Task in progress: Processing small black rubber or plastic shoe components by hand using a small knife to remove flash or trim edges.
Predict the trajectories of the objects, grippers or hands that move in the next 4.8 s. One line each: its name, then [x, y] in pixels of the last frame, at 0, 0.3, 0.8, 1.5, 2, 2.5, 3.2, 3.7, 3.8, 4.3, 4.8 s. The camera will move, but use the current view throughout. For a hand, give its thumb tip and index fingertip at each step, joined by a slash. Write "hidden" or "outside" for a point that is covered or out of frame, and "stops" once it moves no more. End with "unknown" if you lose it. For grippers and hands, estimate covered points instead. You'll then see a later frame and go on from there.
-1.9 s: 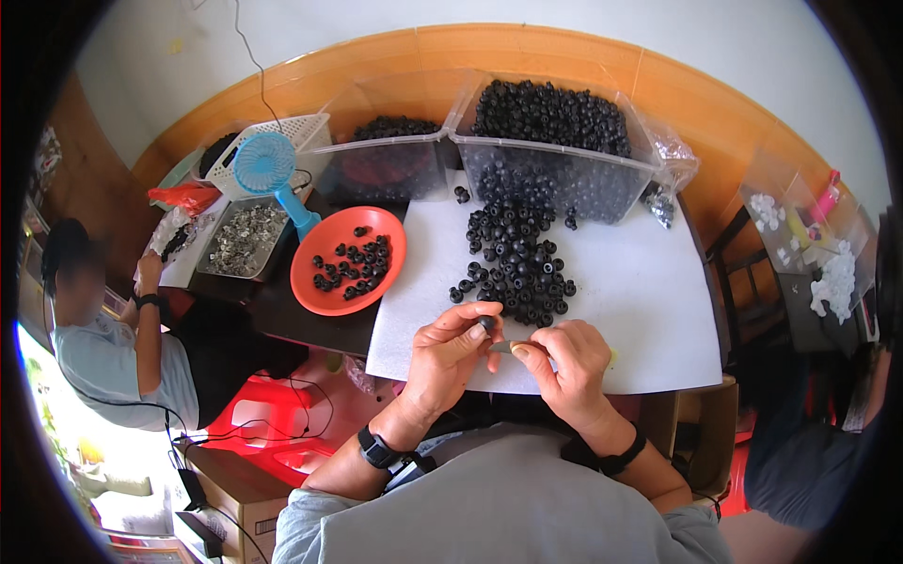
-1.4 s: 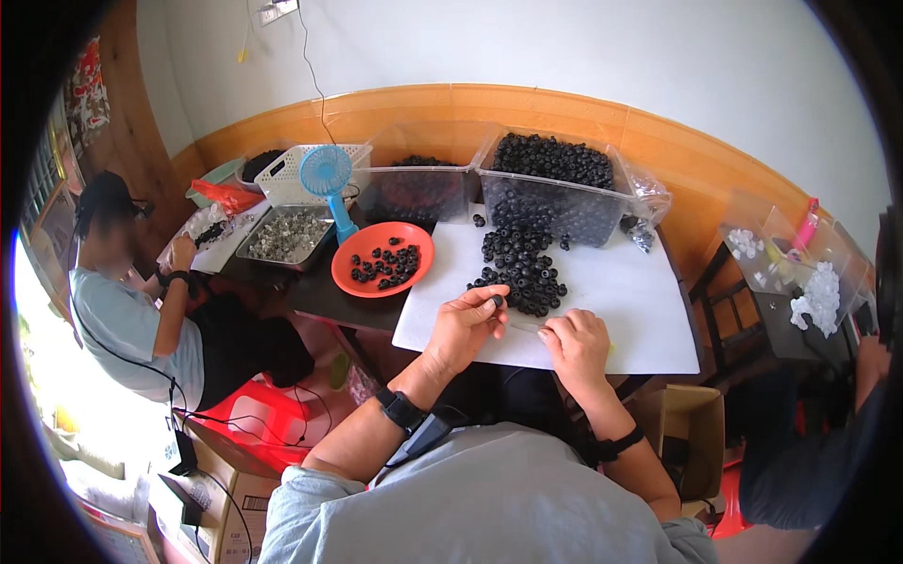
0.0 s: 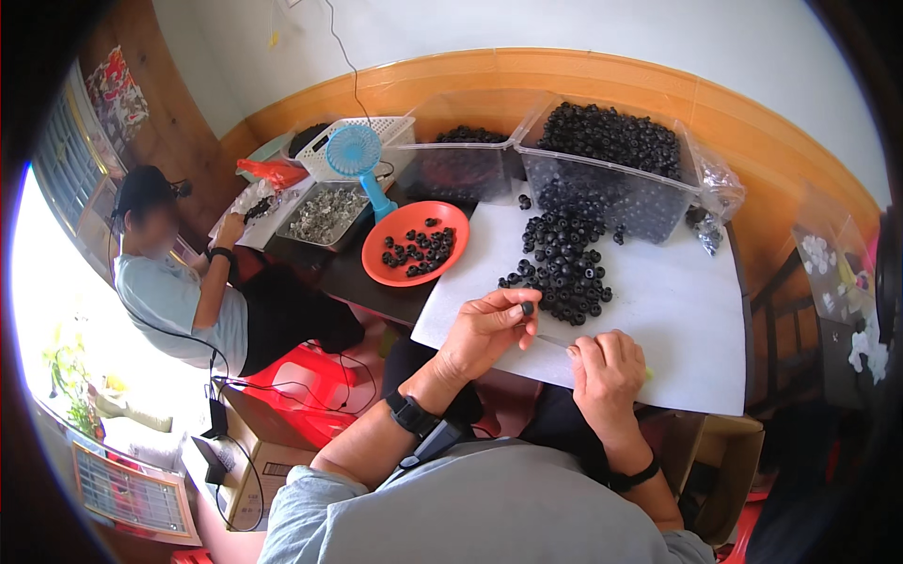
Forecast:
small trimming knife: [562, 345] [574, 352] [566, 344] [555, 342] [560, 342] [582, 317] [535, 318] [531, 320] [531, 321] [526, 327] [522, 332]
small black round component: [526, 309] [537, 320] [522, 314] [521, 309] [523, 310] [523, 316] [505, 310] [506, 313] [506, 314] [509, 313] hidden
left hand: [517, 308]/[533, 297] [526, 318]/[546, 307] [513, 310]/[536, 303] [511, 309]/[531, 297] [514, 310]/[534, 298] [514, 315]/[530, 305] [499, 313]/[517, 296] [502, 319]/[519, 300] [502, 320]/[520, 301] [502, 317]/[520, 301] [426, 262]/[431, 233]
right hand: [571, 353]/[579, 346] [581, 355]/[588, 349] [578, 351]/[586, 344] [568, 348]/[578, 348] [571, 348]/[582, 345] [588, 330]/[593, 329] [542, 321]/[555, 328] [541, 321]/[554, 330] [541, 322]/[553, 331] [534, 329]/[548, 334] [532, 334]/[547, 337]

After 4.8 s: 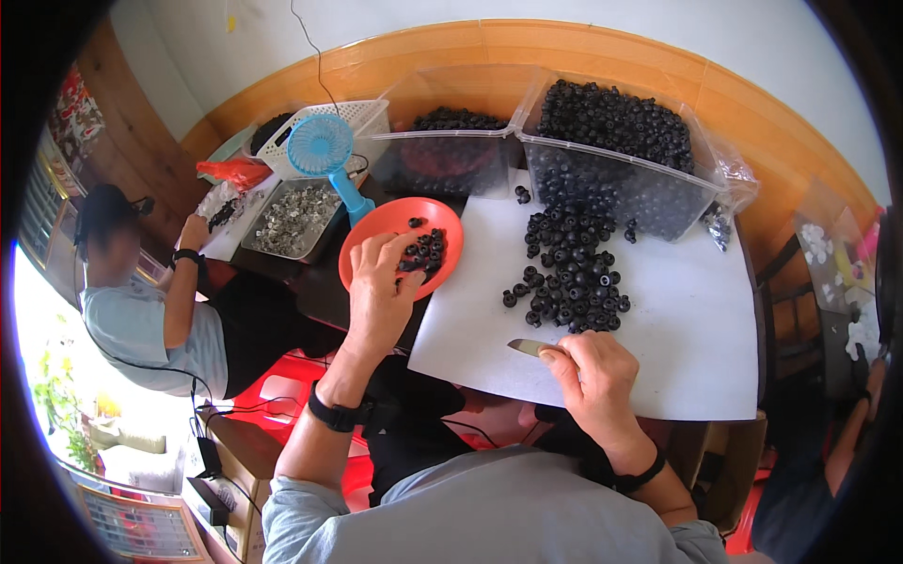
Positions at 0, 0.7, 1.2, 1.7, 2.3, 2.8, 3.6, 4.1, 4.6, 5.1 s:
small black round component: [509, 299] [509, 299] [509, 299] [510, 293] [505, 322] [512, 342] [507, 347] stops
left hand: [415, 270]/[419, 237] [457, 446]/[291, 45] [509, 364]/[512, 250] [502, 299]/[512, 284] [497, 329]/[508, 309] [508, 351]/[525, 334] stops

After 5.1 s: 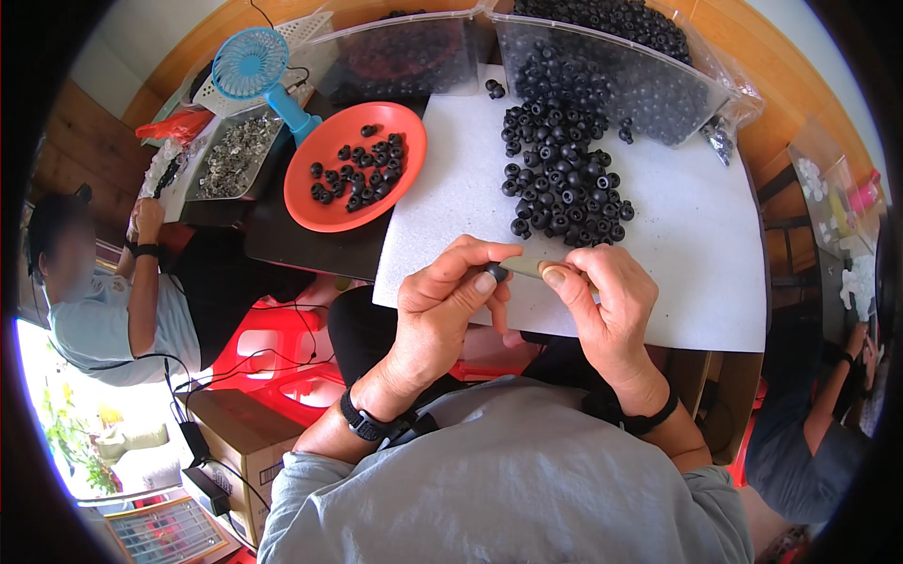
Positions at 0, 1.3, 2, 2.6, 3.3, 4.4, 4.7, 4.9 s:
small trimming knife: [529, 265] [524, 270] [523, 265] [555, 265] [525, 272] [517, 323] [511, 316] [510, 318]
small black round component: [521, 227] [521, 227] [521, 227] [521, 227] [521, 227] [516, 214] [508, 224] [498, 221]
left hand: [492, 278]/[516, 252] [487, 277]/[509, 258] [486, 269]/[508, 252] [497, 272]/[517, 252] [486, 273]/[509, 255] [508, 222]/[504, 211] [490, 228]/[501, 215] [488, 228]/[502, 213]
right hand: [547, 267]/[568, 273] [543, 269]/[563, 272] [539, 267]/[564, 275] [560, 269]/[577, 275] [544, 269]/[565, 277] [532, 313]/[559, 305] stops

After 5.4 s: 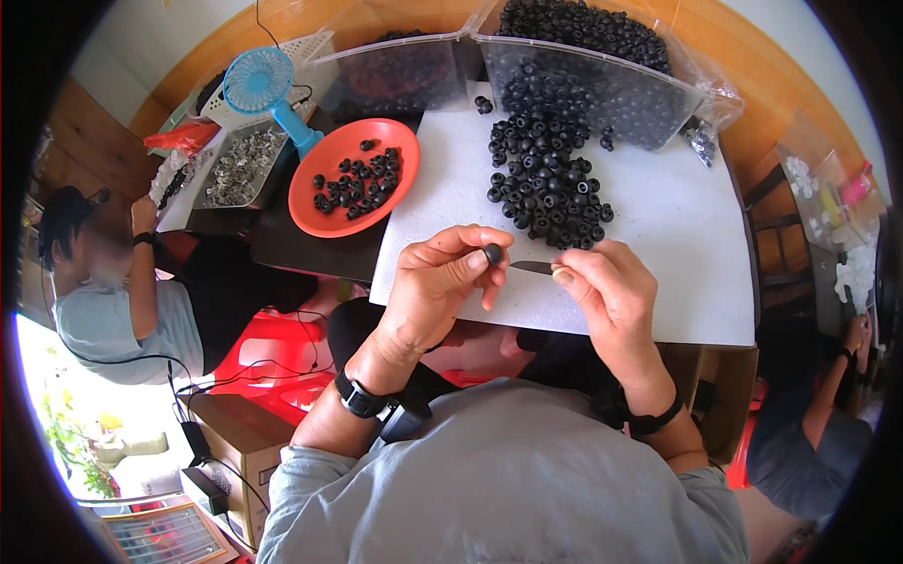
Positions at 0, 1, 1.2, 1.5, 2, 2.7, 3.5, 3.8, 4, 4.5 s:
small trimming knife: [539, 268] [526, 261] [524, 262] [519, 280] [529, 266] [525, 264] [522, 267] [517, 282] [511, 287] [567, 290]
small black round component: [492, 254] [492, 257] [492, 262] [497, 261] [491, 261] [493, 265] [491, 266] [409, 210] hidden hidden
left hand: [484, 256]/[502, 240] [488, 265]/[509, 240] [487, 268]/[510, 248] [491, 264]/[511, 243] [485, 267]/[504, 244] [492, 274]/[510, 248] [495, 270]/[514, 251] [403, 223]/[417, 196] [361, 191]/[372, 162] [526, 236]/[543, 214]
right hand: [555, 270]/[567, 264] [545, 259]/[559, 265] [543, 262]/[557, 265] [539, 274]/[554, 277] [545, 263]/[563, 269] [544, 261]/[561, 268] [542, 266]/[560, 274] [537, 277]/[557, 281] [532, 280]/[550, 282] [589, 295]/[599, 291]

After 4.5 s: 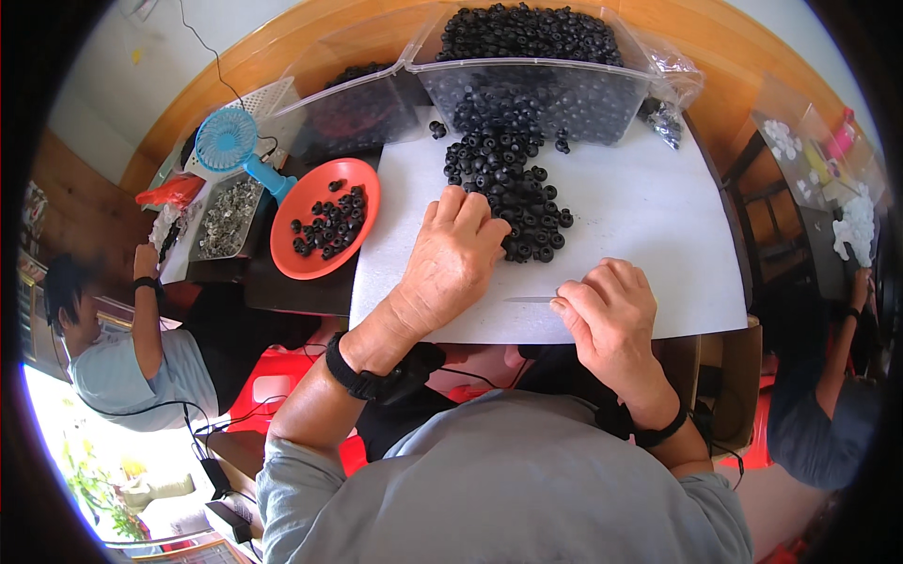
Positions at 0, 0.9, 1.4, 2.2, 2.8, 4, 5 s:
small trimming knife: [536, 300] [504, 278] [495, 273] [492, 282] [506, 292] [491, 286] [481, 314]
small black round component: hidden [471, 279] [459, 280] [457, 287] [458, 291] [456, 292] hidden
left hand: [493, 252]/[503, 229] [469, 294]/[481, 265] [459, 288]/[472, 261] [458, 295]/[471, 267] [457, 297]/[473, 275] [457, 297]/[471, 275] [382, 243]/[385, 219]
right hand: [560, 301]/[567, 297] [527, 278]/[533, 273] [516, 271]/[524, 271] [510, 278]/[524, 277] [516, 289]/[530, 285] [509, 281]/[525, 281] [500, 307]/[516, 301]

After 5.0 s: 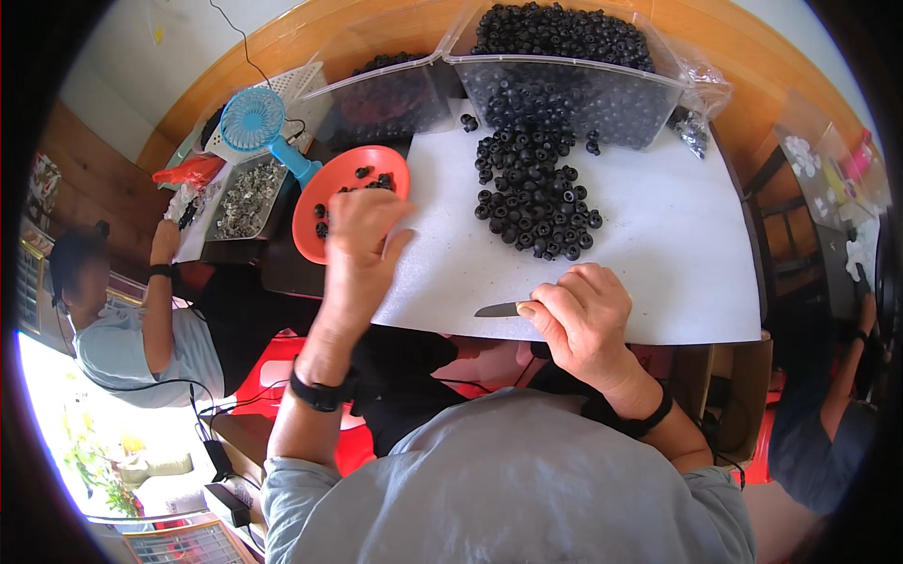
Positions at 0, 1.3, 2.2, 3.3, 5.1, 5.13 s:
small trimming knife: [505, 310] [550, 287] [501, 293] [507, 275] [499, 280] [499, 280]
small black round component: hidden [477, 239] hidden [471, 282] stops
left hand: [408, 233]/[412, 209] [469, 247]/[478, 231] [456, 238]/[466, 225] [468, 286]/[488, 259] [467, 286]/[485, 268] [466, 286]/[484, 267]
right hand: [524, 304]/[541, 299] [572, 287]/[581, 277] [525, 287]/[538, 288] [523, 277]/[544, 280] [516, 280]/[540, 282] [515, 280]/[539, 282]

